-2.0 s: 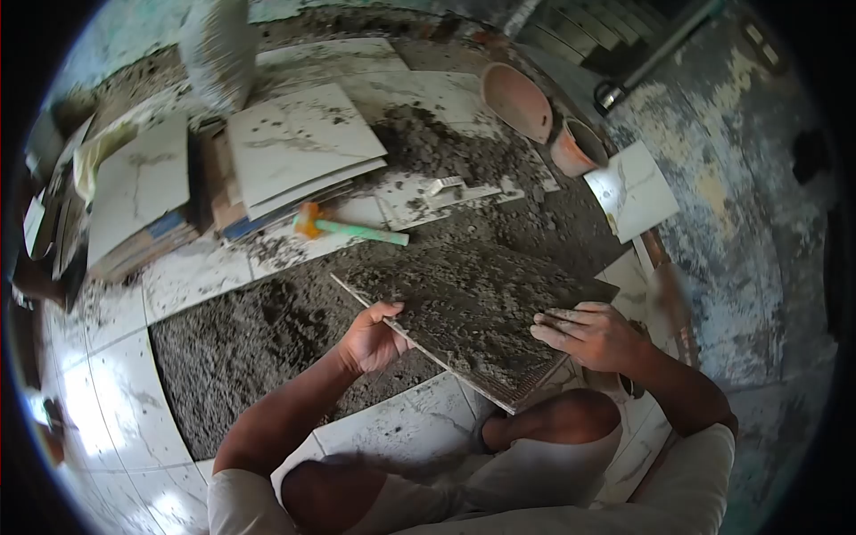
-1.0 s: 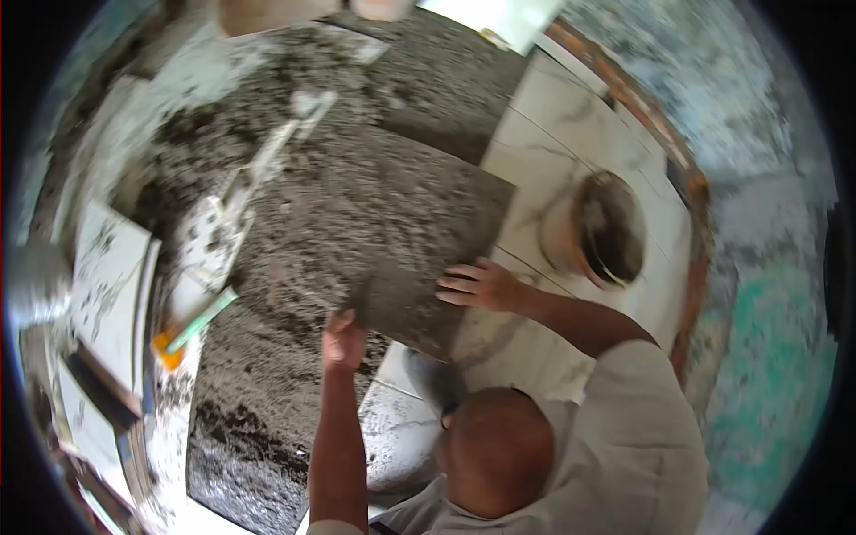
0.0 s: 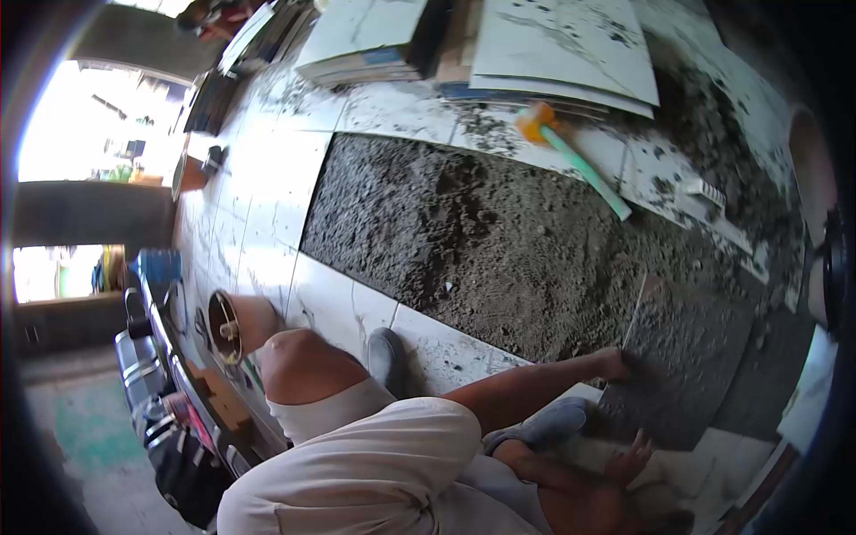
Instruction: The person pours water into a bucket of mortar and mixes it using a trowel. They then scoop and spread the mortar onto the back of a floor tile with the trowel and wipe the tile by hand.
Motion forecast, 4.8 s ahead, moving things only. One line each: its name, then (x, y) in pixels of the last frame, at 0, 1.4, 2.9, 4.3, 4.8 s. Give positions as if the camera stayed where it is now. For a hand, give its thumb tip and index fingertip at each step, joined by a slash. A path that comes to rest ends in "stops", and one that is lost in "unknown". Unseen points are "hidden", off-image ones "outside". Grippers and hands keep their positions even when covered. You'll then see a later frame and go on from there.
mortar-coated floor tile: (675, 364) (599, 337) stops
wooden-handled trowel: hidden (272, 310) (440, 289) (446, 236) (429, 208)
dusty terracotta bucket with yellow handle: (241, 325) (261, 303) (245, 307) stops
left hand: (628, 380)/(624, 374) (251, 346)/(239, 343) (441, 236)/(429, 208) (434, 212)/(429, 190) (418, 169)/(410, 150)
right hand: (627, 453)/(643, 429) (279, 320)/(284, 320) (419, 296)/(433, 301) (431, 254)/(444, 266) (413, 230)/(429, 237)

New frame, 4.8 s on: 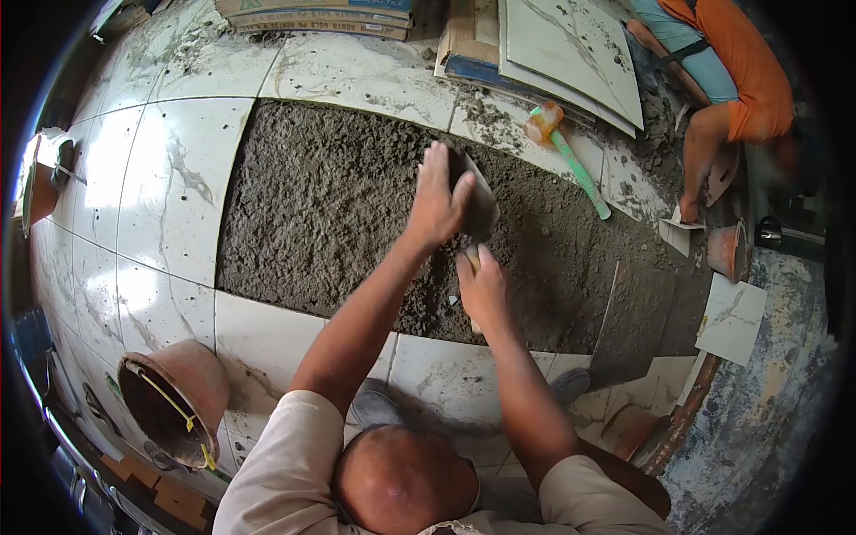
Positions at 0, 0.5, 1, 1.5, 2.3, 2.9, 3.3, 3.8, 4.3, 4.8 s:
wooden-handled trowel: (475, 225) (427, 200) (406, 194) (509, 267) (447, 232) (436, 206) (365, 208) (395, 225) (492, 307) (466, 333)
left hand: (471, 176)/(439, 144) (364, 199)/(345, 182) (307, 213)/(300, 199) (425, 255)/(422, 233) (434, 190)/(407, 166) (281, 325)/(254, 314) (289, 324)/(259, 313) unknown
right hand: (462, 255)/(473, 260) (427, 217)/(414, 226) (399, 212)/(396, 228) (498, 289)/(504, 295) (440, 269)/(449, 274) (431, 227)/(439, 239) (365, 223)/(361, 239) (403, 245)/(405, 262) (489, 333)/(496, 338) (462, 367)/(472, 366)

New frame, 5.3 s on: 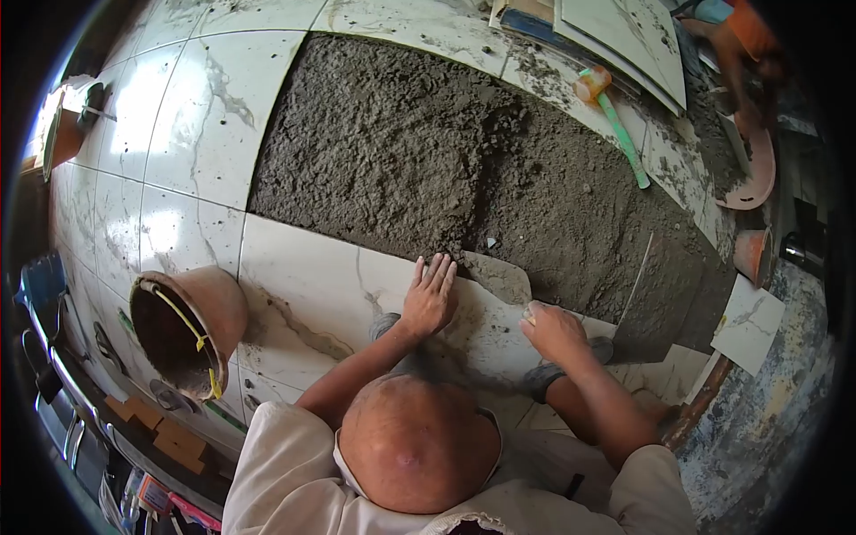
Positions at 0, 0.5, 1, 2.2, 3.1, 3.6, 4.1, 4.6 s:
wooden-handled trowel: (511, 286) (485, 259) (529, 251) (658, 339) (660, 453) (701, 445) (763, 424) (772, 256)
cement-stained mortar bucket: (655, 412) (655, 412) (655, 412) (655, 412) (655, 430) (652, 428) (702, 362) (637, 252)
left hand: (452, 294)/(452, 263) (412, 274)/(396, 245) (421, 280)/(415, 253) (657, 312)/(674, 282) (691, 414)/(674, 407) (691, 414)/(671, 409) (763, 349)/(734, 341) (688, 163)/(660, 187)
right hand: (525, 322)/(537, 317) (504, 299)/(517, 292) (561, 297)/(572, 289) (649, 356)/(650, 355) (649, 453)/(648, 448) (696, 463)/(688, 464) (747, 436)/(748, 427) (750, 271)/(744, 269)

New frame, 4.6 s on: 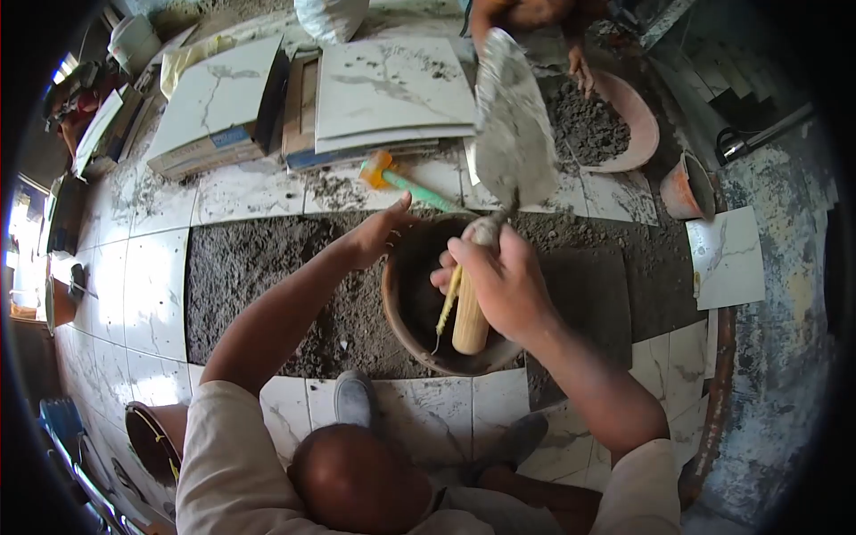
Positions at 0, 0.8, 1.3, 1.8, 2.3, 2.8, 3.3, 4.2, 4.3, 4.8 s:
wooden-handled trowel: (506, 194) (478, 288) (480, 316) (455, 293) (512, 289) (484, 313) (445, 257) (485, 288) (508, 262) (476, 321)
cement-stained mortar bucket: (455, 294) (440, 290) (471, 292) (470, 294) (466, 292) (472, 290) stops
left hand: (405, 190)/(426, 226) (391, 293)/(396, 273) (427, 299)/(429, 264) (421, 298)/(426, 264) (417, 300)/(421, 269) (430, 296)/(433, 260) (430, 291)/(433, 262) (424, 271)/(431, 257) (427, 275)/(431, 256) (432, 274)/(435, 251)
right hand: (458, 244)/(463, 248) (536, 351)/(549, 329) (491, 355)/(496, 341) (469, 322)/(474, 318) (537, 351)/(553, 341) (509, 359)/(513, 341) (455, 305)/(463, 307) (538, 342)/(537, 331) (556, 317)/(561, 308) (501, 365)/(510, 345)

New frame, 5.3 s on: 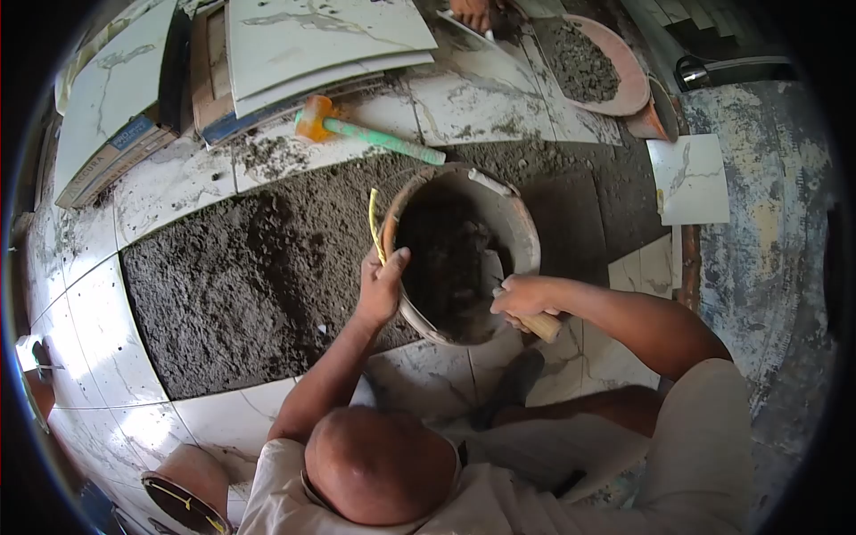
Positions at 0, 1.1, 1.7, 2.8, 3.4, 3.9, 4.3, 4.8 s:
left hand: (401, 260)/(402, 243) (463, 276)/(451, 261) unknown
right hand: (493, 319)/(504, 327) (607, 226)/(603, 235) (787, 329)/(779, 330) unknown

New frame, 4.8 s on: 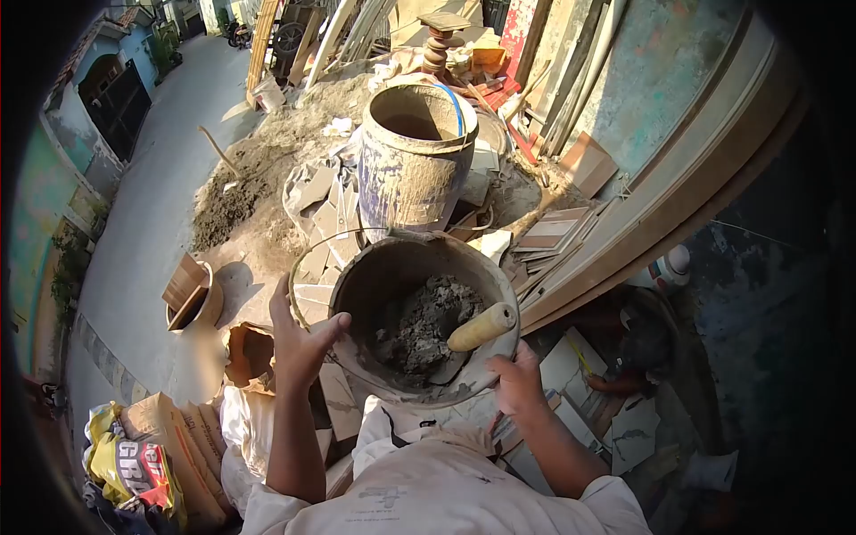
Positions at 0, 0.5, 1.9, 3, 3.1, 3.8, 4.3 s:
cement-stained mortar bucket: (423, 318) (356, 180) (363, 84) (360, 85) (359, 92) (359, 94) (362, 82)
orange water bucket with green grip: hidden (402, 102) (437, 146) (431, 116) (432, 106) (440, 97) (460, 41)
left hand: (340, 309)/(307, 287) (304, 205)/(312, 197) (330, 90)/(329, 88) (327, 99)/(328, 97) (323, 109)/(322, 107) (324, 113)/(322, 112) (333, 101)/(328, 99)
right hand: (487, 358)/(490, 342) (401, 200)/(403, 195) (431, 150)/(436, 154) (446, 108)/(453, 117) (447, 100)/(452, 110) (456, 100)/(457, 107) (494, 38)/(497, 44)

